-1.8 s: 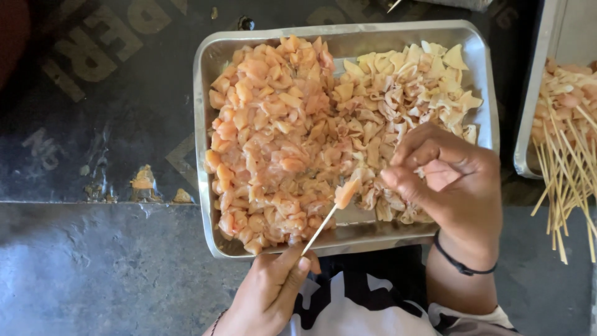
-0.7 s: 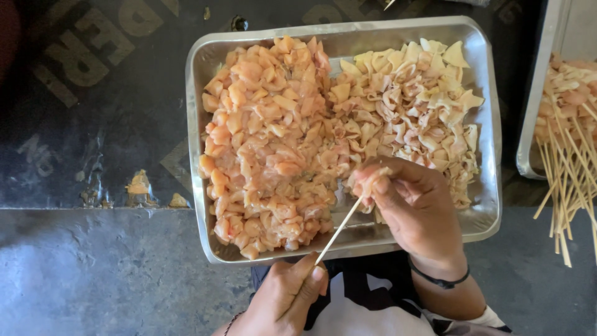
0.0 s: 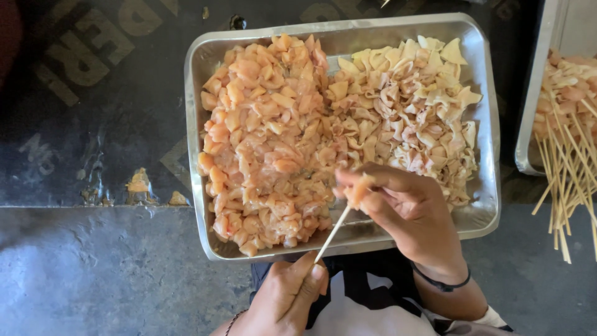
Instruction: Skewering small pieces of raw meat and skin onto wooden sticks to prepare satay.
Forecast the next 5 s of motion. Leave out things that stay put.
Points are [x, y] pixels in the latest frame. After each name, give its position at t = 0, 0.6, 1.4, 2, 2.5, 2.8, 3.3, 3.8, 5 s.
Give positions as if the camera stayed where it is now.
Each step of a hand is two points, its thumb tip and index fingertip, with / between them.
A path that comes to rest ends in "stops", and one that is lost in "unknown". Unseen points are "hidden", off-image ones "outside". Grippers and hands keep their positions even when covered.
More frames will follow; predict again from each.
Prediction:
wooden skewer: [342, 217] [347, 222] [316, 202] [316, 204] [302, 204] [309, 206] [343, 221] [350, 227] [352, 230]
pink raw meat piece: [359, 190] [360, 200] [319, 194] [318, 198] [304, 200] [310, 203] [346, 218] [353, 225] [354, 228]
pale raw skin piece: hidden hidden hidden hidden hidden [387, 159] [394, 174] [396, 177] [393, 180]
left hand: [322, 268]/[321, 288] [324, 269]/[322, 292] [304, 248]/[321, 256] [305, 240]/[318, 240] [286, 250]/[302, 247] [291, 252]/[306, 250] [312, 259]/[324, 263] [312, 266]/[324, 263] [311, 271]/[324, 256]
right hand: [361, 199]/[346, 190] [376, 191]/[359, 194] [360, 191]/[333, 178] [348, 186]/[337, 169] [383, 184]/[386, 170] [395, 169]/[396, 159] [399, 181]/[395, 155] [405, 187]/[390, 165] [392, 200]/[381, 173]

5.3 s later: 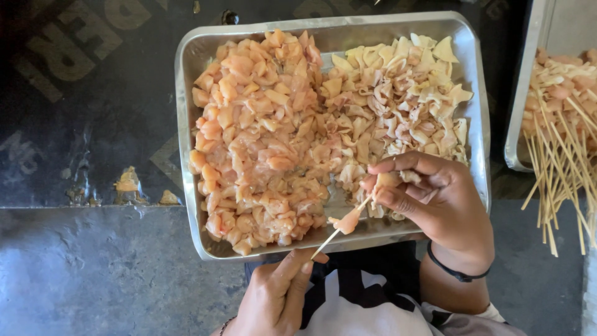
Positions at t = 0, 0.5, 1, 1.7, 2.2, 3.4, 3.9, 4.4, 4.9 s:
wooden skewer: [346, 224] [347, 226] [342, 223] [348, 230] [330, 223] [341, 225] [344, 229] [346, 231] [341, 227]
pink raw meat piece: [348, 222] [349, 224] [345, 220] [350, 228] [334, 221] [344, 223] [347, 226] [347, 230] [343, 225]
pale raw skin piece: [390, 180] [383, 187] [373, 186] [385, 198] [358, 184] [373, 184] [392, 182] [390, 187] [387, 194]
left hand: [305, 264]/[319, 255] [307, 266]/[320, 257] [304, 264]/[317, 254] [304, 268]/[318, 249] [299, 260]/[314, 243] [303, 264]/[318, 248] stops
right hand: [382, 192]/[378, 168] [387, 189]/[381, 166] [384, 194]/[382, 178] [390, 195]/[377, 186] [392, 170]/[345, 154] [386, 171]/[367, 182] [392, 183]/[386, 168] [388, 189]/[381, 171] [376, 197]/[373, 181]

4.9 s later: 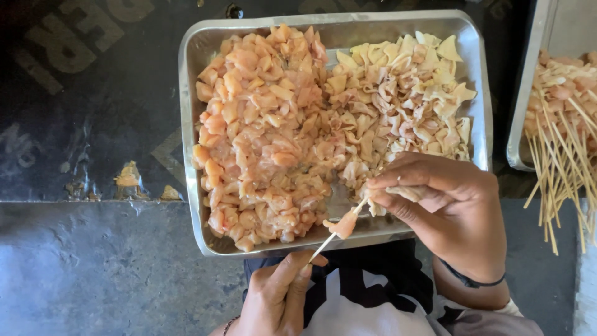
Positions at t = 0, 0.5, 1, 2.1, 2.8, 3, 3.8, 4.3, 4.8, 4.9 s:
wooden skewer: [342, 227] [348, 231] [364, 248] [350, 238] [343, 231] [342, 228] [347, 235] [336, 224] stops
pink raw meat piece: [344, 225] [350, 229] [366, 247] [350, 238] [344, 230] [345, 226] [349, 234] [339, 222] stops
pale raw skin piece: [391, 194] [396, 188] [419, 207] [387, 197] [392, 194] [391, 193] [395, 196] [385, 186] stops
left hand: [303, 265]/[317, 250] [306, 267]/[320, 259] [313, 273]/[325, 269] [307, 268]/[322, 264] [305, 267]/[320, 264] [305, 267]/[320, 265] [306, 267]/[320, 268] [301, 259]/[315, 254] stops
right hand: [380, 197]/[376, 181] [395, 197]/[381, 185] [408, 236]/[395, 231] [388, 203]/[374, 201] [397, 203]/[388, 190] [391, 198]/[384, 183] [388, 200]/[377, 199] [389, 198]/[362, 183] [397, 181]/[369, 175] [397, 184]/[363, 181]

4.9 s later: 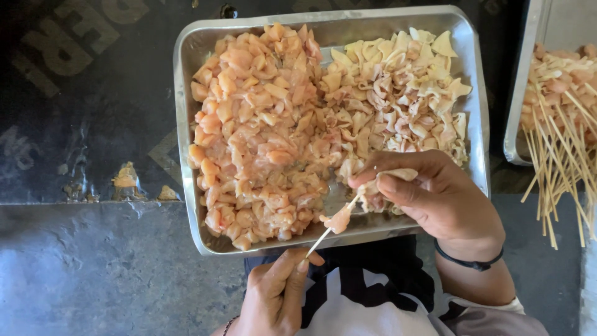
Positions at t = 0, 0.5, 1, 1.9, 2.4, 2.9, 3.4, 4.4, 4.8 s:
pale raw skin piece: [382, 182] [383, 191] [381, 194] [375, 182] [370, 182] [361, 171] [356, 177] [368, 194] [364, 198]
left hand: [301, 260]/[316, 252] [304, 261]/[317, 258] [301, 260]/[314, 246] [299, 267]/[313, 259] [300, 267]/[313, 262] [301, 260]/[312, 250] [302, 260]/[311, 244] [299, 265]/[314, 266] [299, 263]/[315, 260]
right hand: [393, 184]/[360, 182] [364, 194]/[353, 185] [368, 202]/[356, 173] [370, 192]/[368, 193] [368, 193]/[361, 192] [371, 183]/[366, 181] [367, 183]/[361, 190] [375, 198]/[368, 184] [379, 201]/[369, 190]

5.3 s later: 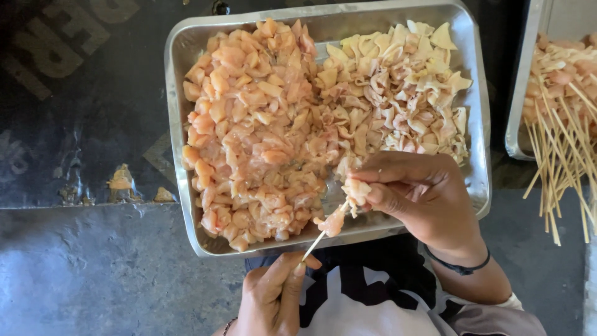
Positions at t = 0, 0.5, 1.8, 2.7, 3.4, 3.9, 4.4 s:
pale raw skin piece: [356, 191] [359, 202] [343, 209] [355, 198] [352, 203] [351, 199] [346, 208]
right hand: [370, 195]/[359, 175] [370, 204]/[364, 191] [360, 216]/[344, 168] [366, 196]/[370, 162] [370, 198]/[367, 195] [365, 190]/[356, 172] [356, 202]/[346, 195]

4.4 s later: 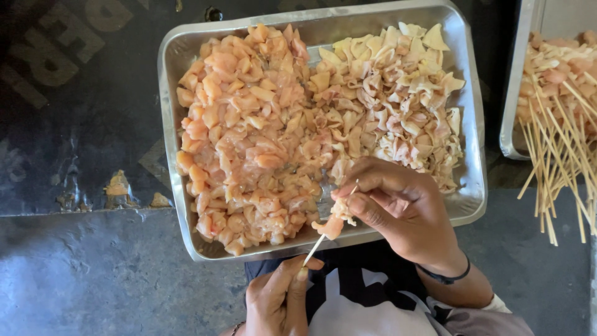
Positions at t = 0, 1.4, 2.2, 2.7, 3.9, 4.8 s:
wooden skewer: [331, 225] [326, 212] [331, 210] [321, 208] [334, 211] [327, 205]
pink raw meat piece: [330, 227] [323, 221] [326, 221] [317, 219] [328, 216] [321, 208]
pale raw skin piece: [343, 209] [339, 182] [338, 196] [327, 193] [343, 194] [334, 188]
left hand: [299, 265]/[312, 260] [307, 256]/[320, 247] [309, 255]/[322, 247] [301, 252]/[314, 237] [311, 252]/[313, 229] [309, 248]/[310, 230]
right hand: [353, 202]/[343, 196] [340, 194]/[327, 188] [346, 192]/[327, 174] [355, 193]/[334, 149] [340, 201]/[324, 185] [326, 215]/[315, 207]

